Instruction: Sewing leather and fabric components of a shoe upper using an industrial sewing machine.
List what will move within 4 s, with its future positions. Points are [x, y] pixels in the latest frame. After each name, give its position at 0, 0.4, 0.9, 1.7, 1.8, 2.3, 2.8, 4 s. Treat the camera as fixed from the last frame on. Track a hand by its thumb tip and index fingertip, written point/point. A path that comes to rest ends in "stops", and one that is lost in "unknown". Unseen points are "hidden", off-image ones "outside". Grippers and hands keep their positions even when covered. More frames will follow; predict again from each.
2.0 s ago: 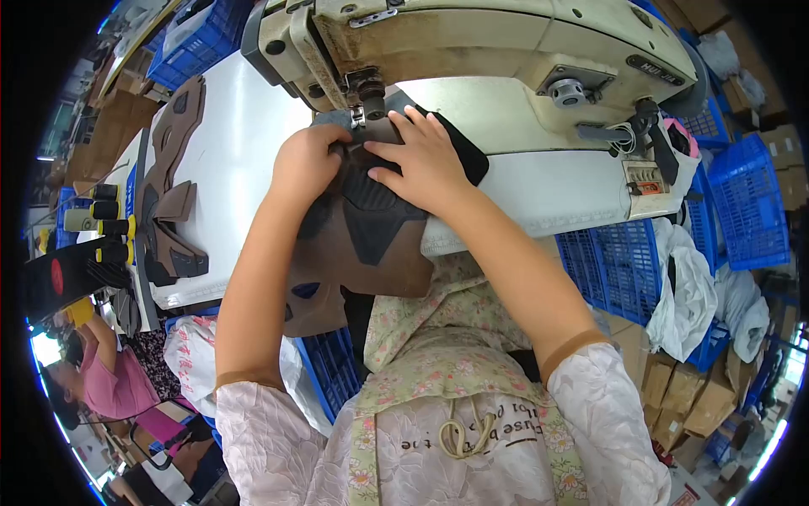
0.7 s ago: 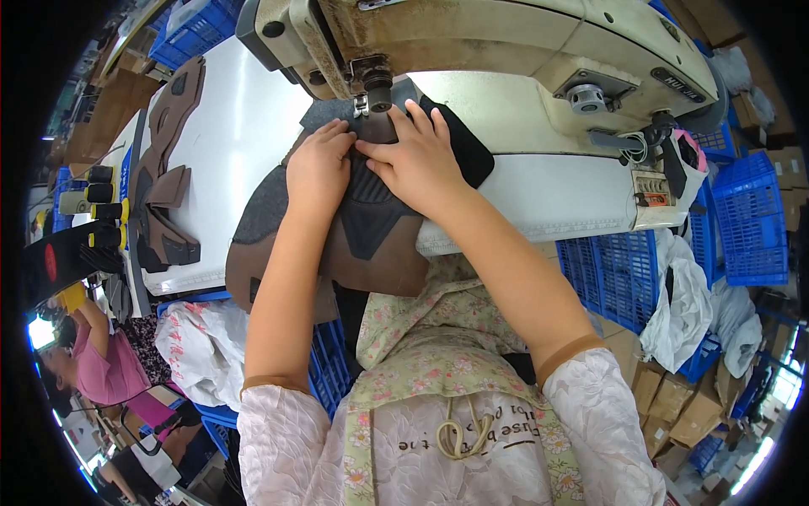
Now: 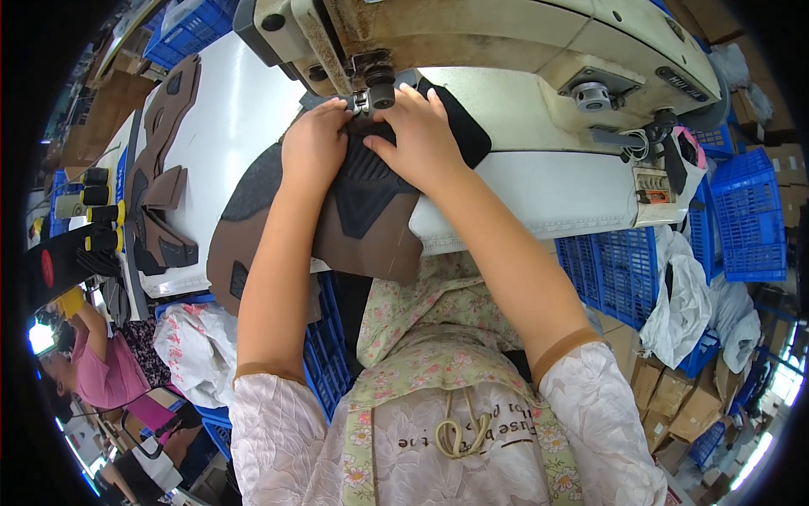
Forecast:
brown and black shoe upper: [360, 187] [360, 185] [359, 182] [384, 178] [395, 174] [444, 149] [427, 155] [440, 153]
left hand: [336, 131]/[347, 115] [334, 126]/[347, 109] [335, 125]/[344, 108] [357, 255]/[340, 213] [373, 263]/[363, 223] [308, 149]/[353, 115] [314, 136]/[349, 117] [313, 129]/[345, 113]
right hand: [368, 143]/[380, 120] [368, 137]/[379, 114] [366, 135]/[379, 112] [395, 111]/[390, 93] [396, 105]/[389, 88] [350, 184]/[364, 171] [352, 174]/[357, 148] [355, 188]/[353, 172]

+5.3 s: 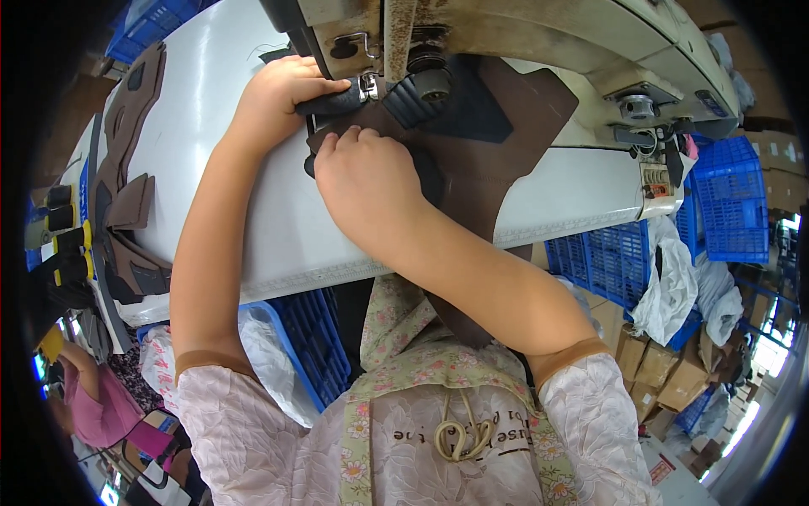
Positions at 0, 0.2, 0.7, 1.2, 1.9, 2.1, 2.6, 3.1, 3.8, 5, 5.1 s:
brown and black shoe upper: [449, 145] [449, 142] [446, 142] [435, 162] [433, 141] [432, 128] [423, 125] [417, 127] [422, 125] [416, 122] [413, 119]
left hand: [310, 103]/[342, 83] [315, 94]/[344, 78] [306, 94]/[342, 75] [319, 88]/[350, 75] [312, 123]/[341, 96] [325, 140]/[350, 97] [319, 150]/[345, 101] [312, 155]/[338, 112] [319, 148]/[343, 111] stops
right hand: [346, 168]/[346, 149] [339, 164]/[347, 151] [338, 152]/[342, 141] [445, 357]/[450, 319] [439, 227]/[460, 148] [525, 158]/[502, 89] [536, 174]/[557, 135] [713, 140]/[729, 151] [731, 119]/[730, 116] [695, 172]/[693, 153] [509, 201]/[494, 154]

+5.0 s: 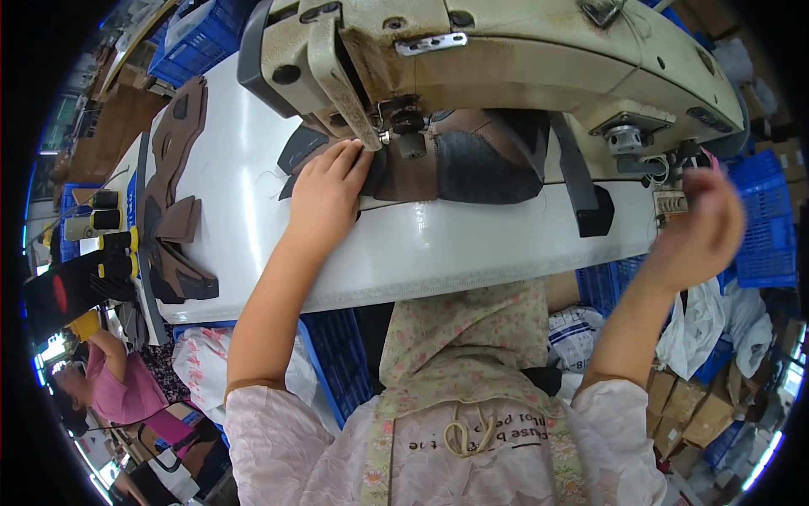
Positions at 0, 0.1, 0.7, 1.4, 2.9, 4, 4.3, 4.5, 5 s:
brown and black shoe upper: [437, 162] [435, 159] [444, 147] [447, 137] [449, 136] [442, 126] [443, 123] [401, 150] [403, 146]
left hand: [349, 186]/[372, 146] [352, 183]/[374, 149] [360, 193]/[389, 155] [354, 188]/[381, 152] [354, 189]/[382, 161] [352, 192]/[374, 166] [352, 191]/[373, 164] [352, 186]/[375, 156] [346, 188]/[368, 169]
right hand: [700, 203]/[700, 182] [505, 239]/[491, 196] [420, 191]/[410, 168] [424, 183]/[408, 165] [428, 186]/[412, 165] [428, 185]/[410, 173] [430, 179]/[408, 169] [431, 169]/[410, 161] [435, 165]/[422, 155]

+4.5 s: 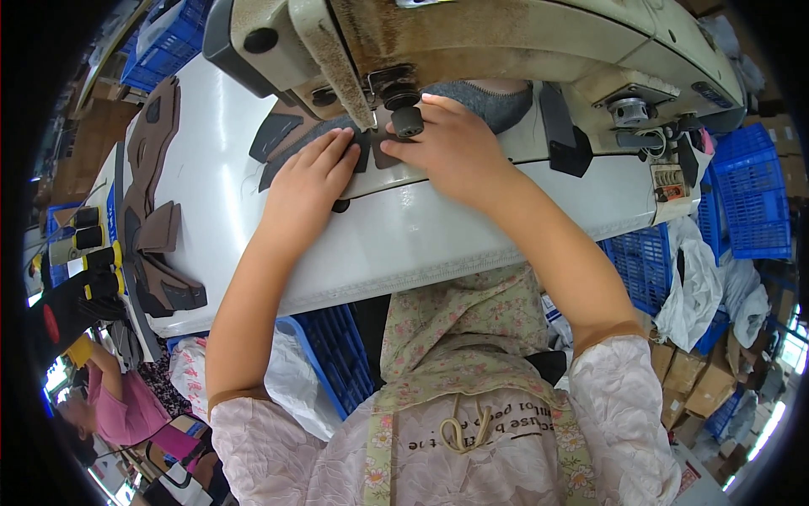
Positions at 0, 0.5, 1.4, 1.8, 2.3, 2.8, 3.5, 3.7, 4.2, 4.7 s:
brown and black shoe upper: [379, 137] [381, 132] [359, 127] [354, 125] [281, 116] [267, 126] stops
left hand: [331, 179]/[352, 145] [324, 182]/[346, 160] [335, 159]/[352, 135] [336, 155]/[350, 136] [330, 143]/[340, 131] [326, 142]/[344, 123] [329, 140]/[347, 120] [329, 140]/[346, 121] [330, 139]/[346, 122] [315, 146]/[338, 124]
right hand: [413, 154]/[390, 147] [417, 149]/[402, 140] [404, 125]/[406, 122] [403, 122]/[406, 123] [408, 118]/[408, 118] [396, 116]/[396, 111] [397, 116]/[394, 113] [395, 116]/[394, 111] [393, 116]/[393, 110] [686, 114]/[691, 86]

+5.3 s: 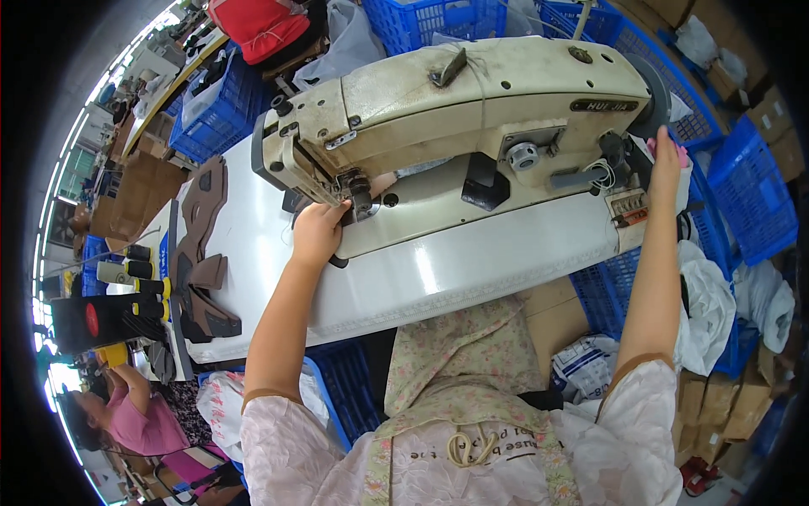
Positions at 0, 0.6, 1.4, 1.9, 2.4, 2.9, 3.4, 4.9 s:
brown and black shoe upper: [298, 202] [291, 209] [351, 189] [299, 213] [291, 193] [299, 184] [263, 199] [247, 209]
orange-handled thread snips: [631, 218] [631, 218] [626, 219] [584, 250] [285, 252] [346, 271] [345, 300] [349, 268]
left hand: [329, 223]/[343, 205] [324, 222]/[339, 203] [316, 222]/[329, 204] [339, 217]/[335, 208] [346, 219]/[347, 203] [349, 220]/[344, 195] [292, 243]/[285, 221] [299, 177]/[284, 155]
right hand: [655, 119]/[650, 118] [648, 117]/[649, 120] [629, 221]/[623, 213] [597, 219]/[589, 217] [290, 242]/[312, 179] [360, 260]/[341, 242] [328, 268]/[335, 274] [346, 240]/[332, 261]

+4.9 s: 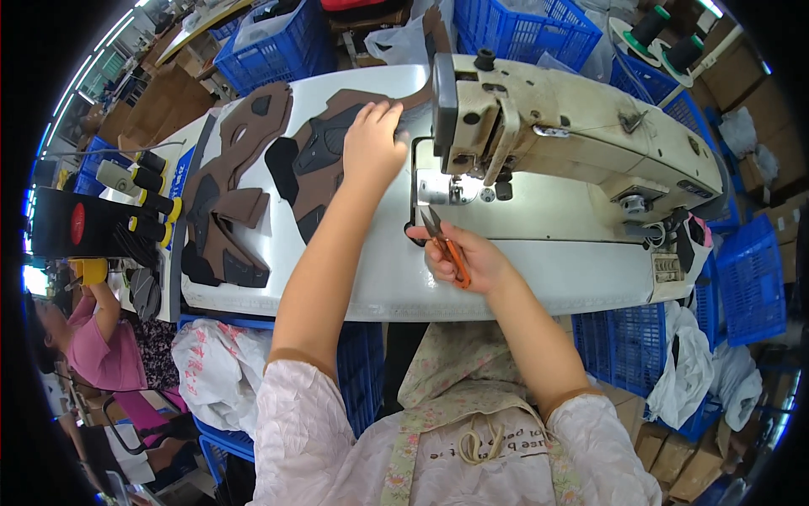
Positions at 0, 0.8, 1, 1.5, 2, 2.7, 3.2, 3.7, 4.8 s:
brown and black shoe upper: [329, 145] [287, 263] [293, 272] [301, 283] [252, 257] [198, 355] [200, 378] [208, 373] [207, 316]
orange-handled thread snips: [447, 249] [424, 297] [410, 287] [365, 293] [307, 404] [270, 437] [272, 461] [271, 464] [294, 483]
left hand: [401, 135]/[393, 106] [254, 322]/[254, 297] [261, 339]/[262, 312] [268, 351]/[269, 322] [214, 283]/[211, 262] [121, 290]/[126, 265] [99, 316]/[106, 296] [102, 311]/[107, 289] [112, 286]/[118, 265]
right hand: [443, 219]/[408, 234] [408, 316]/[413, 279] [399, 299]/[405, 270] [368, 304]/[368, 287] [327, 401]/[308, 397] [289, 437]/[271, 431] [288, 455]/[272, 457] [286, 462]/[272, 461] [298, 466]/[280, 482]

